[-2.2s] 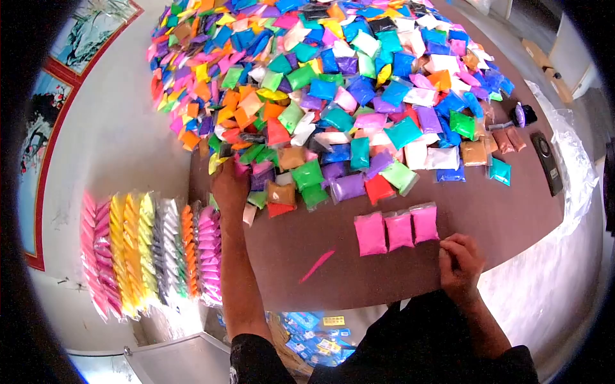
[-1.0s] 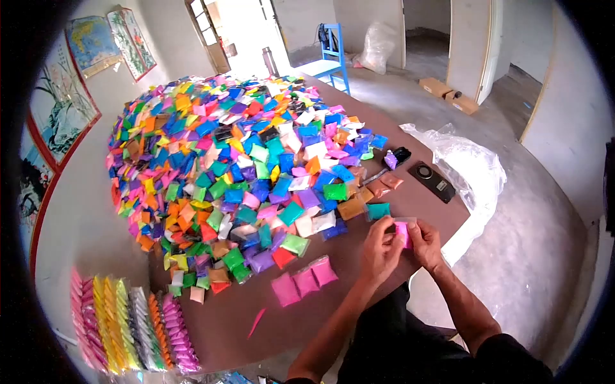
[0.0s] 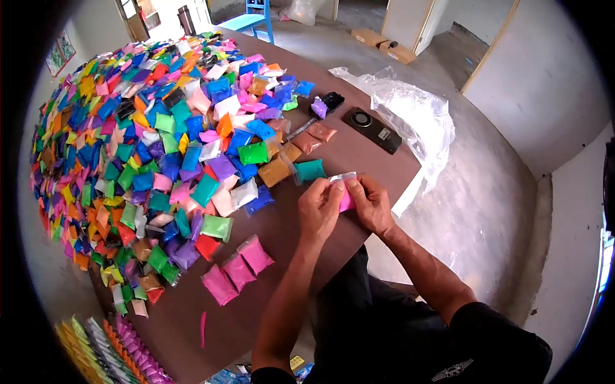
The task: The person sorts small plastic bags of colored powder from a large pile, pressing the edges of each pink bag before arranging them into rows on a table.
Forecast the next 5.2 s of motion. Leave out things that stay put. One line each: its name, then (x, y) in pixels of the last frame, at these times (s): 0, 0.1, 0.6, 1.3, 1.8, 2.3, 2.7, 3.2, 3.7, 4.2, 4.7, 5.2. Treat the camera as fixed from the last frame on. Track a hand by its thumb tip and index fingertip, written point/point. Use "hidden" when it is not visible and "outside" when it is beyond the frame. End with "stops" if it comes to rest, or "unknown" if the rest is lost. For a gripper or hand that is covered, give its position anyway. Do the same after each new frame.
left hand: (342, 184)/(337, 193) (339, 185)/(333, 194) (348, 189)/(343, 197) (343, 188)/(337, 201) (353, 192)/(346, 199) (352, 189)/(347, 196) (347, 189)/(343, 197) (341, 187)/(334, 201) (343, 188)/(340, 194) (337, 181)/(336, 182) (338, 181)/(337, 179) (335, 183)/(334, 184)
right hand: (351, 183)/(345, 186) (350, 182)/(344, 185) (355, 180)/(348, 184) (351, 183)/(345, 187) (359, 178)/(350, 180) (356, 180)/(348, 186) (353, 181)/(346, 187) (353, 180)/(346, 187) (350, 182)/(344, 187) (344, 192)/(340, 190) stops

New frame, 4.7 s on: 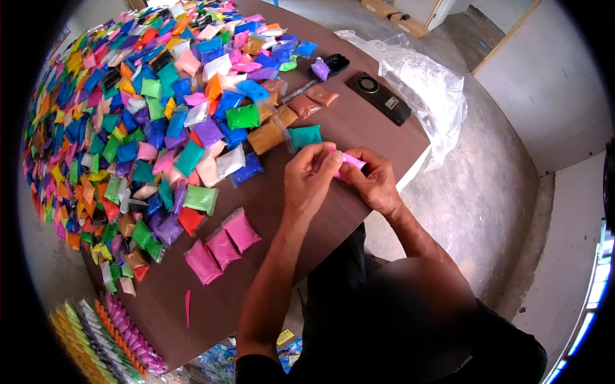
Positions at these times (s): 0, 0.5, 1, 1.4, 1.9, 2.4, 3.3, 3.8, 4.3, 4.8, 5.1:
small pink powder bag: (344, 164) (338, 162) (339, 160) (346, 156) (349, 152) (350, 153) (343, 161) (347, 161) (347, 163) (349, 168) (347, 163)
left hand: (337, 151)/(336, 149) (333, 154)/(332, 155) (336, 155)/(336, 156) (343, 158)/(341, 156) (345, 153)/(340, 159) (346, 156)/(342, 158) (340, 156)/(339, 155) (344, 158)/(343, 156) (345, 156)/(344, 156) (346, 157)/(344, 160) (346, 164)/(342, 164)
right hand: (343, 166)/(341, 160) (339, 168)/(339, 159) (344, 163)/(340, 154) (353, 158)/(347, 154) (352, 159)/(349, 154) (356, 156)/(349, 153) (351, 157)/(345, 154) (355, 156)/(348, 156) (354, 157)/(348, 158) (354, 157)/(349, 157) (357, 156)/(351, 150)

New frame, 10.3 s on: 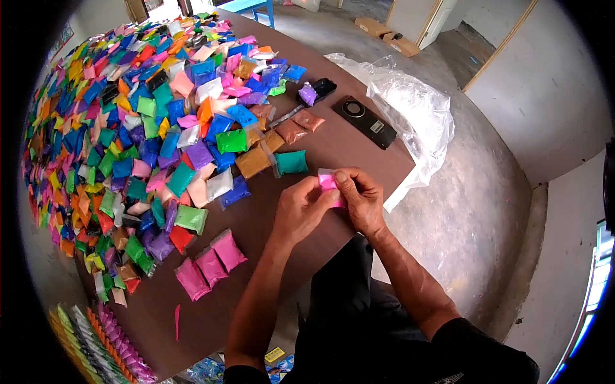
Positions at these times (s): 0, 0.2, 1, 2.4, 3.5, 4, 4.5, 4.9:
small pink powder bag: (332, 188) (327, 190) (332, 191) (333, 189) (317, 321) (324, 311) (337, 306) (337, 302)
left hand: (333, 192)/(329, 190) (329, 193)/(325, 192) (335, 192)/(329, 194) (335, 188)/(330, 192) (320, 328)/(320, 323) (327, 318)/(327, 311) (339, 313)/(340, 310) (339, 309)/(342, 306)
right hand: (339, 177)/(334, 175) (334, 180)/(328, 179) (338, 179)/(332, 179) (340, 178)/(334, 178) (322, 318)/(316, 320) (334, 312)/(320, 314) (341, 301)/(327, 309) (343, 297)/(328, 302)

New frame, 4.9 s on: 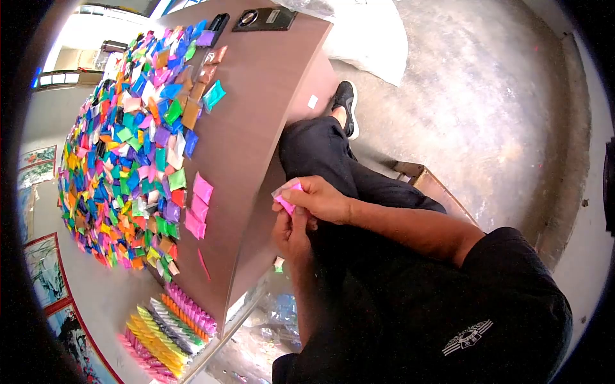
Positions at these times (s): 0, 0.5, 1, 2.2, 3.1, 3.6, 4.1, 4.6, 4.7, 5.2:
small pink powder bag: (288, 199) (291, 197) (291, 201) (290, 204) (291, 203) (288, 203) (283, 212) (274, 220) (274, 223) (278, 230)
left hand: (295, 207)/(303, 203) (296, 205)/(301, 200) (285, 203)/(301, 203) (279, 203)/(298, 204) (283, 203)/(297, 203) (286, 206)/(296, 205) (269, 217)/(267, 214) (262, 227)/(267, 224) (264, 229)/(269, 226) (269, 231)/(270, 227)
right hand: (285, 192)/(278, 202) (285, 189)/(277, 199) (284, 190)/(275, 202) (284, 190)/(274, 202) (284, 192)/(274, 202) (282, 188)/(271, 198) (277, 210)/(271, 209) (277, 217)/(272, 215) (276, 221)/(271, 219) (273, 223)/(269, 221)

